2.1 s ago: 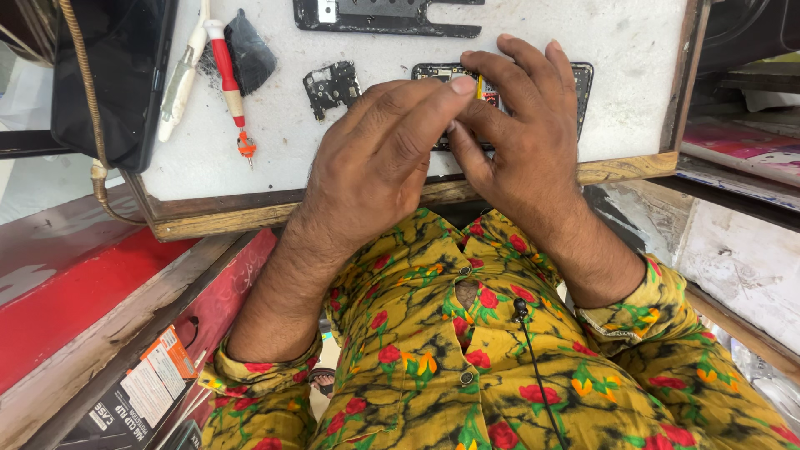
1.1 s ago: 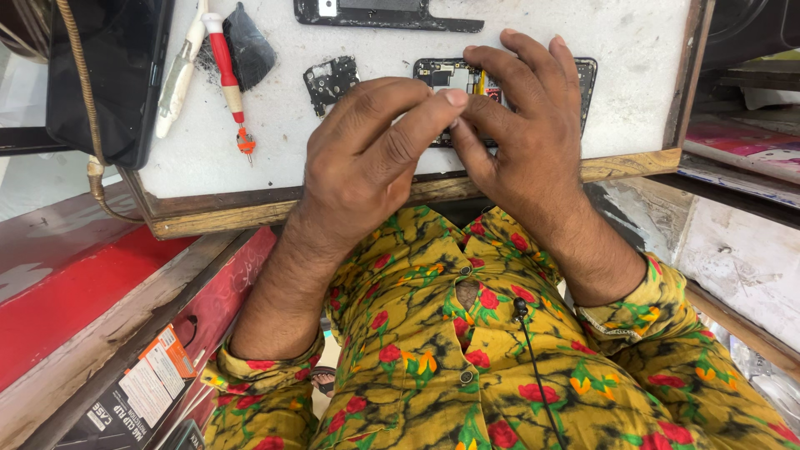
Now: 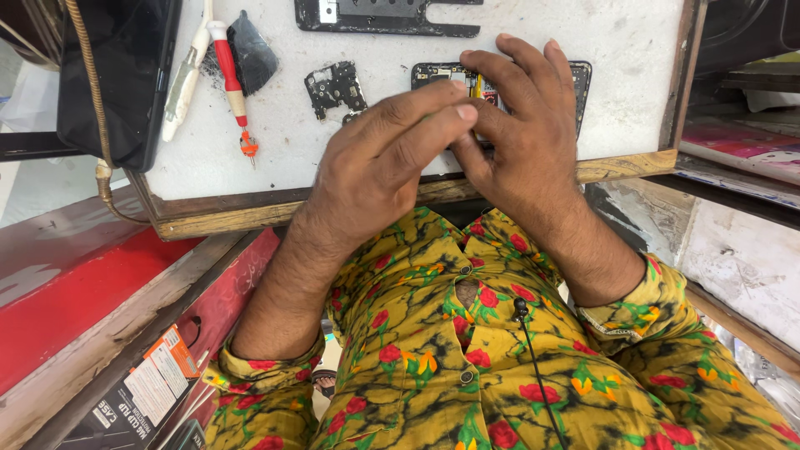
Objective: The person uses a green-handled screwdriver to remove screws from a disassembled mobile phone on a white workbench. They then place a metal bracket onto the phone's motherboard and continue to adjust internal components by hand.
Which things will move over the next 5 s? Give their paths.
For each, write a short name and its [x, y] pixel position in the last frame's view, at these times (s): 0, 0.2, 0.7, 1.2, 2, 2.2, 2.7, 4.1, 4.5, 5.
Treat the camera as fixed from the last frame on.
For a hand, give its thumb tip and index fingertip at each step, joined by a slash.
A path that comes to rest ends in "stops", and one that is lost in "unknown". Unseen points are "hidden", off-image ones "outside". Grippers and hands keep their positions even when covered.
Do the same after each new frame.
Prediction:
left hand: [433, 134]/[461, 109] [420, 128]/[441, 108] [430, 133]/[454, 106] [438, 143]/[483, 119] [431, 127]/[466, 93] [438, 135]/[472, 103] [432, 137]/[475, 110] [443, 138]/[481, 107] [433, 128]/[455, 94] [437, 104]/[422, 74]

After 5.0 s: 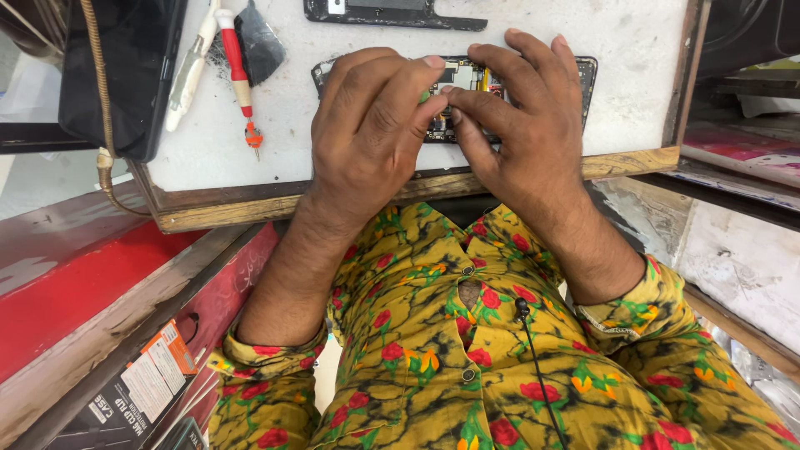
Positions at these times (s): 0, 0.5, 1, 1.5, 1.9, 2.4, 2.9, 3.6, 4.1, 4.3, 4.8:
green-handled screwdriver: [426, 95] [415, 92] [390, 77] [439, 112] hidden hidden hidden hidden hidden hidden hidden
left hand: [445, 93]/[433, 61] [430, 99]/[415, 53] [416, 80]/[371, 25] [445, 131]/[480, 111] [440, 126]/[472, 100] [437, 126]/[473, 100] [442, 121]/[473, 95] [425, 123]/[478, 102] [421, 126]/[479, 105] [408, 126]/[469, 96] [419, 135]/[480, 103]
right hand: [467, 121]/[460, 103] [464, 120]/[452, 100] [463, 120]/[451, 100] [462, 123]/[458, 105] [467, 120]/[464, 97] [466, 124]/[466, 104] [461, 120]/[465, 102] [465, 127]/[455, 88] [451, 105]/[442, 87] [455, 116]/[434, 88] [450, 108]/[444, 86]

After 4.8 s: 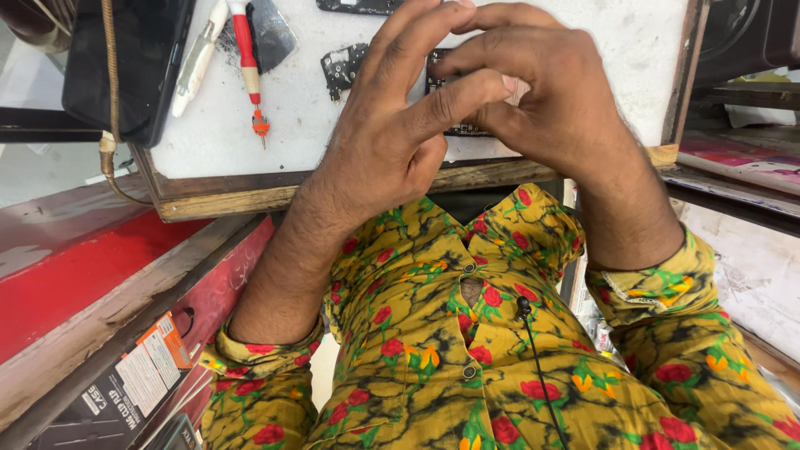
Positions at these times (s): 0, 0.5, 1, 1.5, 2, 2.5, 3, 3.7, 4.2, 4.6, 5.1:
green-handled screwdriver: hidden hidden hidden hidden [449, 68] [431, 62] [451, 65] [455, 75] [458, 82] [436, 69] [405, 73]
left hand: [429, 123]/[496, 88] [431, 117]/[498, 91] [429, 120]/[496, 88] [455, 93]/[460, 53] [444, 80]/[453, 24] [437, 76]/[430, 18] [449, 90]/[482, 55] [436, 98]/[467, 66] [454, 112]/[496, 86] [443, 81]/[441, 42] [429, 91]/[401, 75]
right hand: [462, 95]/[458, 71] [461, 98]/[459, 78] [466, 98]/[461, 77] [497, 75]/[498, 48] [474, 112]/[471, 85] [474, 107]/[466, 80] [483, 110]/[482, 81] [482, 114]/[476, 86] [479, 109]/[475, 85] [478, 112]/[468, 84] [479, 110]/[468, 81]

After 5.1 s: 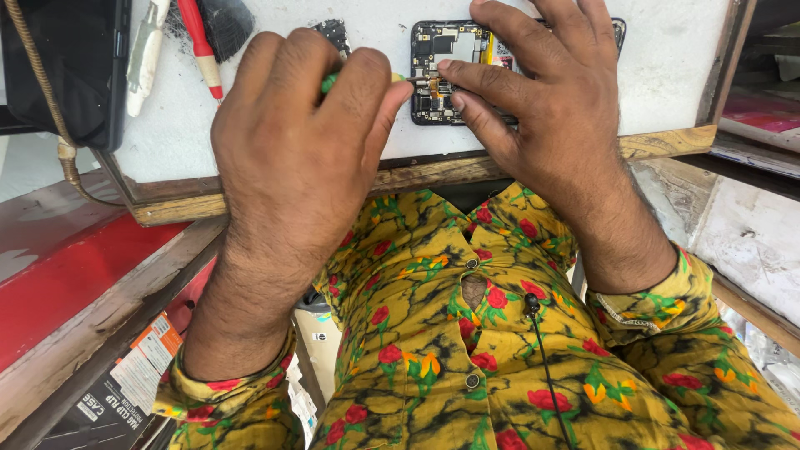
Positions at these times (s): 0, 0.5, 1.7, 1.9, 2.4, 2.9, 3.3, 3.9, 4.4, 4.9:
green-handled screwdriver: [375, 80] [378, 101] [345, 102] [369, 107] hidden hidden hidden hidden hidden [442, 90]
left hand: [407, 98]/[369, 85] [380, 110]/[357, 99] [412, 97]/[390, 89] [408, 116]/[407, 92] [413, 106]/[411, 75] [432, 91]/[457, 18] [419, 98]/[462, 31] [429, 119]/[478, 88] [427, 113]/[473, 82] [447, 116]/[493, 91]
right hand: [472, 107]/[457, 76] [468, 106]/[458, 78] [471, 100]/[460, 79] [476, 104]/[460, 81] [477, 105]/[461, 79] [478, 106]/[469, 83] [474, 106]/[468, 79] stops

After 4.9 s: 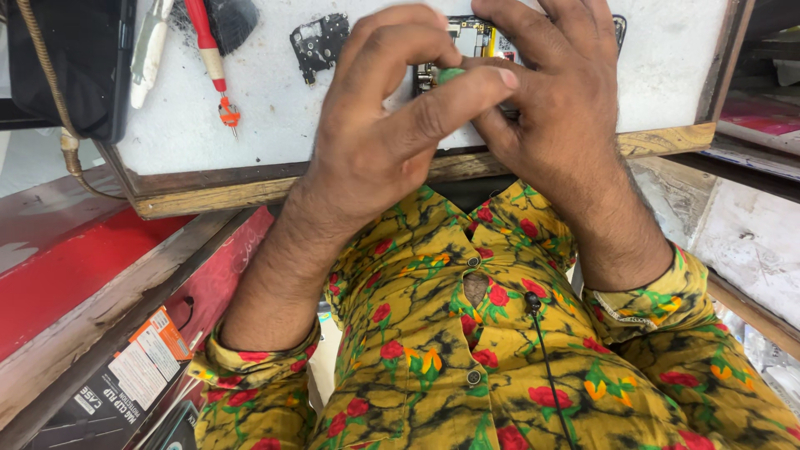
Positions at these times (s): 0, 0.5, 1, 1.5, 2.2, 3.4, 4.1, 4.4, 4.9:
green-handled screwdriver: [450, 75] [425, 66] [399, 57] [407, 65] [426, 71] hidden hidden hidden hidden
left hand: [454, 104]/[502, 75] [443, 88]/[490, 47] [424, 60]/[388, 6] [436, 68]/[394, 22] [439, 88]/[470, 65] [452, 91]/[484, 61] [430, 71]/[436, 27] [425, 97]/[459, 59] [437, 91]/[474, 56]
right hand: [478, 92]/[478, 64] [474, 97]/[473, 69] [476, 94]/[463, 70] [472, 91]/[461, 69] [476, 93]/[470, 71] [471, 99]/[472, 69] [477, 96]/[465, 73] [477, 96]/[472, 72] [476, 99]/[471, 75]

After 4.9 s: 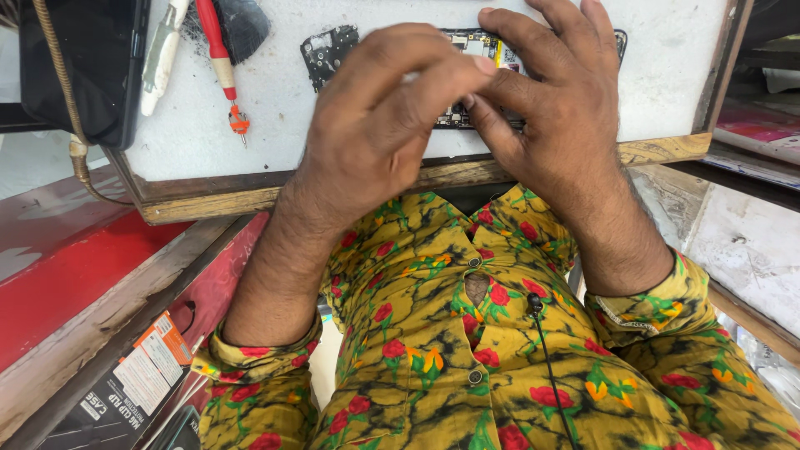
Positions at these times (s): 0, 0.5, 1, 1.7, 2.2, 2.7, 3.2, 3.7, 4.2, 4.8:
green-handled screwdriver: hidden hidden hidden hidden [411, 71] [429, 71] [447, 72] hidden hidden hidden
left hand: [443, 97]/[480, 64] [451, 95]/[476, 54] [456, 105]/[487, 76] [446, 83]/[451, 48] [439, 78]/[404, 29] [446, 85]/[454, 55] [460, 105]/[498, 80] [444, 106]/[482, 71] [441, 105]/[481, 65] [451, 99]/[481, 67]

